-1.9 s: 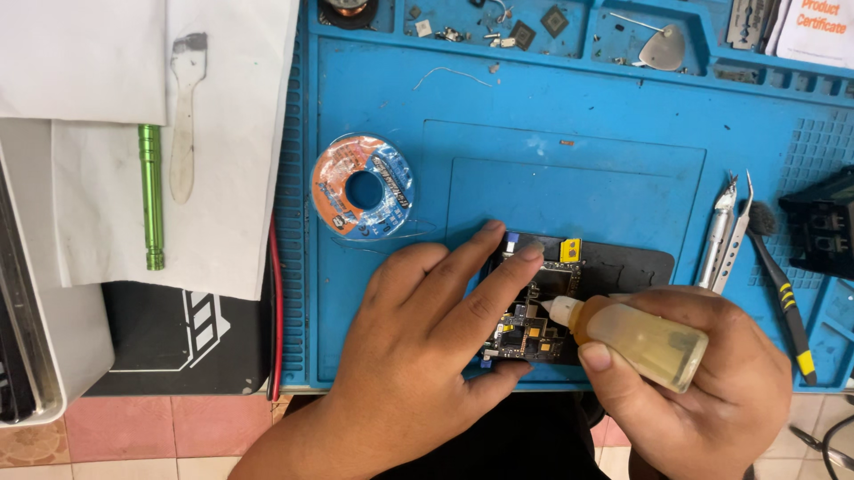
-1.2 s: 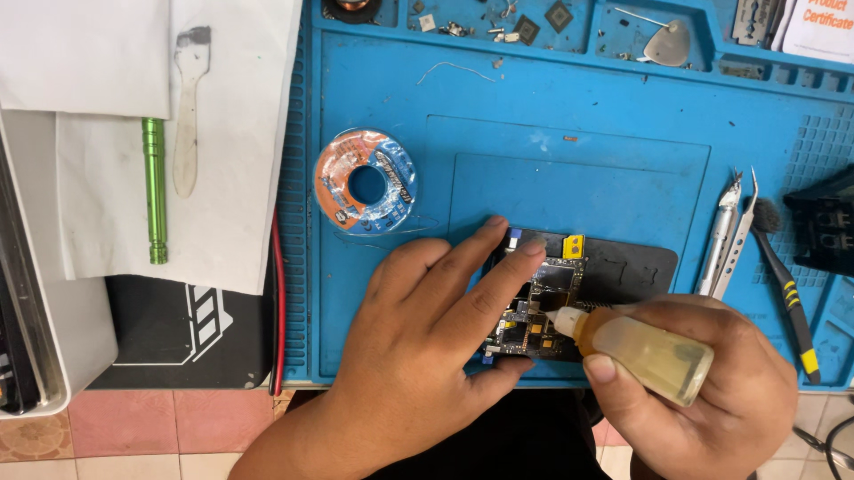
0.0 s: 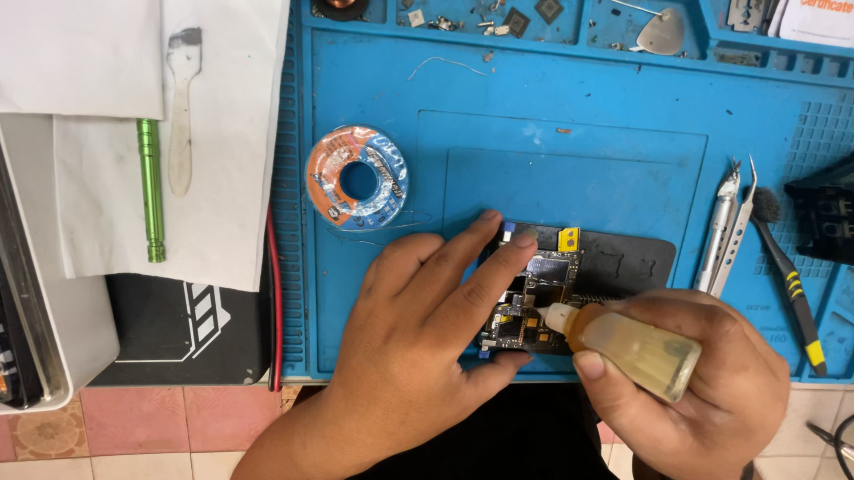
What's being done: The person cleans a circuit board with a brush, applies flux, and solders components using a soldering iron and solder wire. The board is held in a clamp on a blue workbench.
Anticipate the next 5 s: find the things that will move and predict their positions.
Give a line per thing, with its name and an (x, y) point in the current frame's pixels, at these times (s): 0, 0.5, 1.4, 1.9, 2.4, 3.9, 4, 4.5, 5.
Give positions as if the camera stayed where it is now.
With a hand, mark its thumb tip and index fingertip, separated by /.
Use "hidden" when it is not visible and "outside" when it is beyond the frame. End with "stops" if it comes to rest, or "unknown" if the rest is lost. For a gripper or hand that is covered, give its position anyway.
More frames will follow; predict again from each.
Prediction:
yellow flux squeeze bottle: (627, 347) (638, 354) (647, 359) (645, 366) (643, 372) (645, 366) (646, 364) (641, 359) (625, 357)
right hand: (580, 341)/(638, 312) (590, 350)/(645, 320) (597, 351)/(657, 326) (596, 357)/(656, 335) (593, 362)/(649, 339) (594, 356)/(653, 335) (594, 352)/(654, 331) (594, 351)/(654, 325) (577, 351)/(639, 323)

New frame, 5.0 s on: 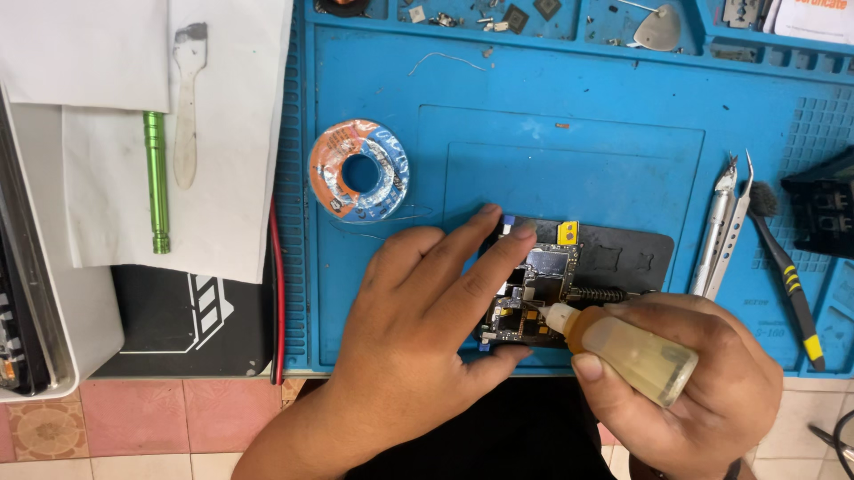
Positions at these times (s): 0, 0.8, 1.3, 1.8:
yellow flux squeeze bottle: (626, 351) (629, 333) (837, 310) outside
right hand: (578, 345)/(639, 317) (586, 324)/(642, 298) (747, 318)/(834, 286) (788, 194)/outside

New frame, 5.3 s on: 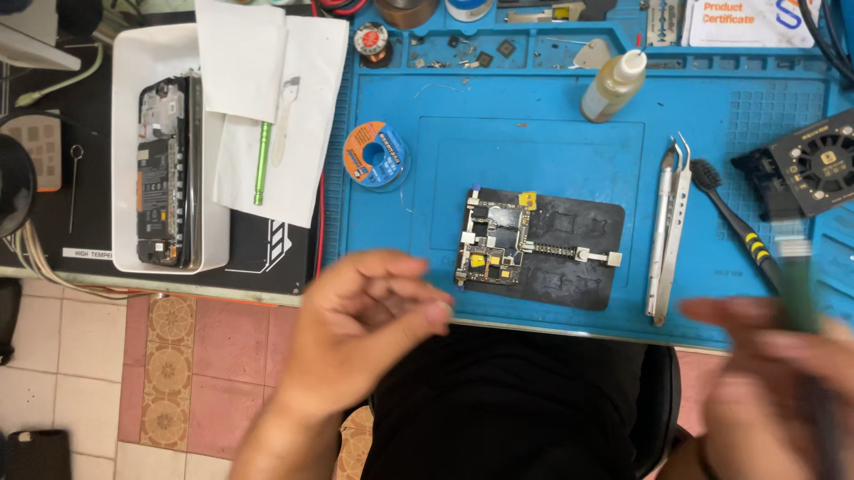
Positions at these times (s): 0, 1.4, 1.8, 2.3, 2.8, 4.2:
green-handled soldering iron: (799, 304) (680, 314) (690, 367) (617, 359) (608, 356) (603, 355)
thin solder wire strand: hidden (459, 200) (458, 242) (472, 246) (471, 246) (476, 231)
left hand: (435, 313)/(424, 260) (529, 329)/(486, 315) (510, 295)/(465, 240) (523, 297)/(475, 218) (520, 299)/(475, 217) (532, 291)/(492, 227)
right hand: (696, 383)/(789, 346) (621, 355)/(649, 315) (647, 363)/(665, 324) (589, 349)/(628, 330) (575, 344)/(616, 326) (569, 343)/(615, 320)

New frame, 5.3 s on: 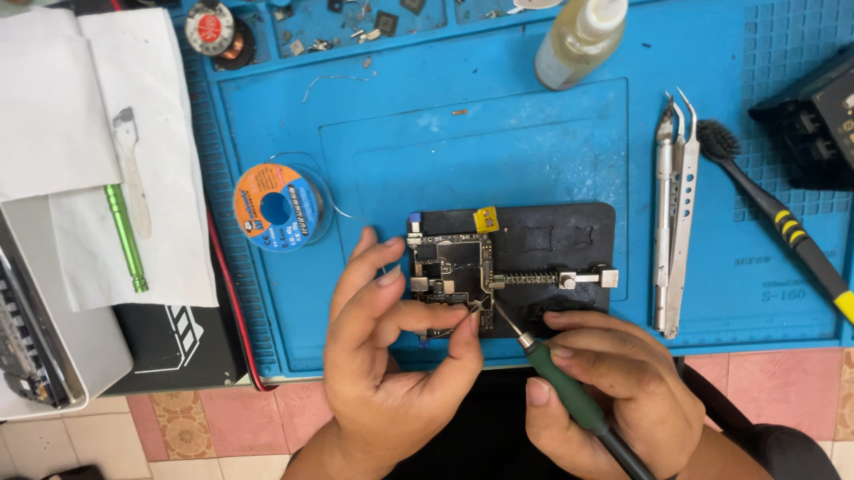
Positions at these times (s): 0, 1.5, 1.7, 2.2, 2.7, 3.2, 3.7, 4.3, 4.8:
green-handled soldering iron: (574, 400) (650, 387) (656, 378) (642, 382) (576, 398) (558, 405) stops
thin solder wire strand: (382, 271) (372, 285) (381, 282) (378, 281) (383, 275) (386, 273) stops
left hand: (471, 315)/(395, 275) (463, 343)/(383, 288) (463, 336)/(392, 288) (464, 333)/(392, 290) (469, 327)/(397, 284) (474, 325)/(404, 280) (477, 323)/(410, 279) (475, 322)/(410, 281) (480, 321)/(420, 283)
right hand: (523, 374)/(571, 349) (581, 376)/(603, 351) (579, 368)/(584, 354) (595, 363)/(626, 330) (540, 378)/(572, 350) (523, 387)/(556, 358) (523, 382)/(561, 355) (519, 384)/(555, 354) (520, 387)/(561, 360)

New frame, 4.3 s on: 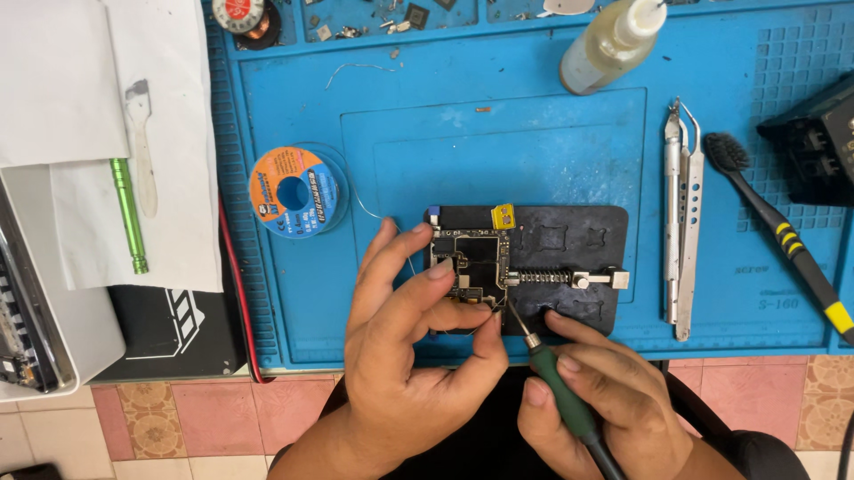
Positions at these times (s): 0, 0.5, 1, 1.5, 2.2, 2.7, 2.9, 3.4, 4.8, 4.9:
green-handled soldering iron: (567, 401) (568, 403) (566, 401) (647, 380) (655, 379) (610, 387) (606, 383) (601, 384) (628, 379) (644, 371)
thin solder wire strand: (410, 263) (415, 264) (407, 271) (409, 287) (384, 265) (376, 260) (382, 260) stops
left hand: (492, 313)/(442, 266) (497, 312)/(452, 268) (493, 315)/(443, 273) (499, 367)/(459, 329) (469, 348)/(413, 310) (457, 325)/(387, 286) (457, 325)/(403, 294) (470, 320)/(421, 302) (468, 314)/(425, 305) (465, 312)/(421, 302)
right hand: (529, 378)/(568, 348) (529, 380)/(574, 353) (531, 384)/(570, 355) (567, 374)/(608, 350) (610, 370)/(610, 326) (577, 379)/(611, 350) (574, 374)/(617, 348) (571, 373)/(610, 350) (582, 371)/(617, 337) (588, 364)/(621, 331)

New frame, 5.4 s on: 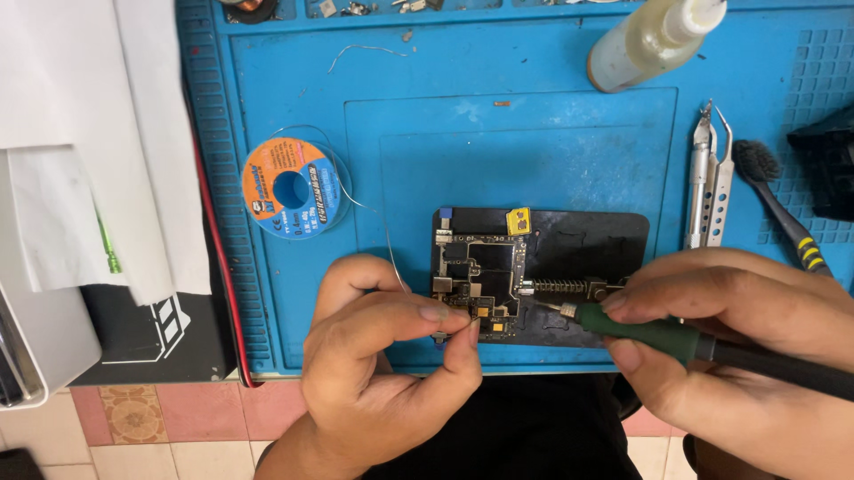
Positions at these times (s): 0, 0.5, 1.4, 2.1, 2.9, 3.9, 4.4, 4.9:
green-handled soldering iron: (687, 344) (683, 349) (639, 392) (682, 379) (672, 399) (739, 367) (693, 377) (698, 367)
thin solder wire strand: (394, 259) (399, 256) (398, 259) (396, 262) (397, 262) (345, 251) (369, 177) (345, 225)
black clamp holder with circuit board: (538, 277) (538, 277) (538, 277) (538, 277) (538, 277) (538, 277) (524, 282) (519, 278)
left hand: (473, 322)/(430, 313) (479, 316)/(442, 307) (479, 317)/(444, 313) (479, 322)/(438, 318) (480, 320)/(432, 319) (417, 311)/(365, 297) (452, 273)/(419, 238) (418, 308)/(374, 296)
right hand: (624, 347)/(633, 300) (611, 339)/(634, 300) (573, 367)/(623, 341) (621, 361)/(653, 330) (616, 388)/(657, 351) (661, 354)/(717, 341) (580, 354)/(697, 323) (604, 322)/(704, 310)

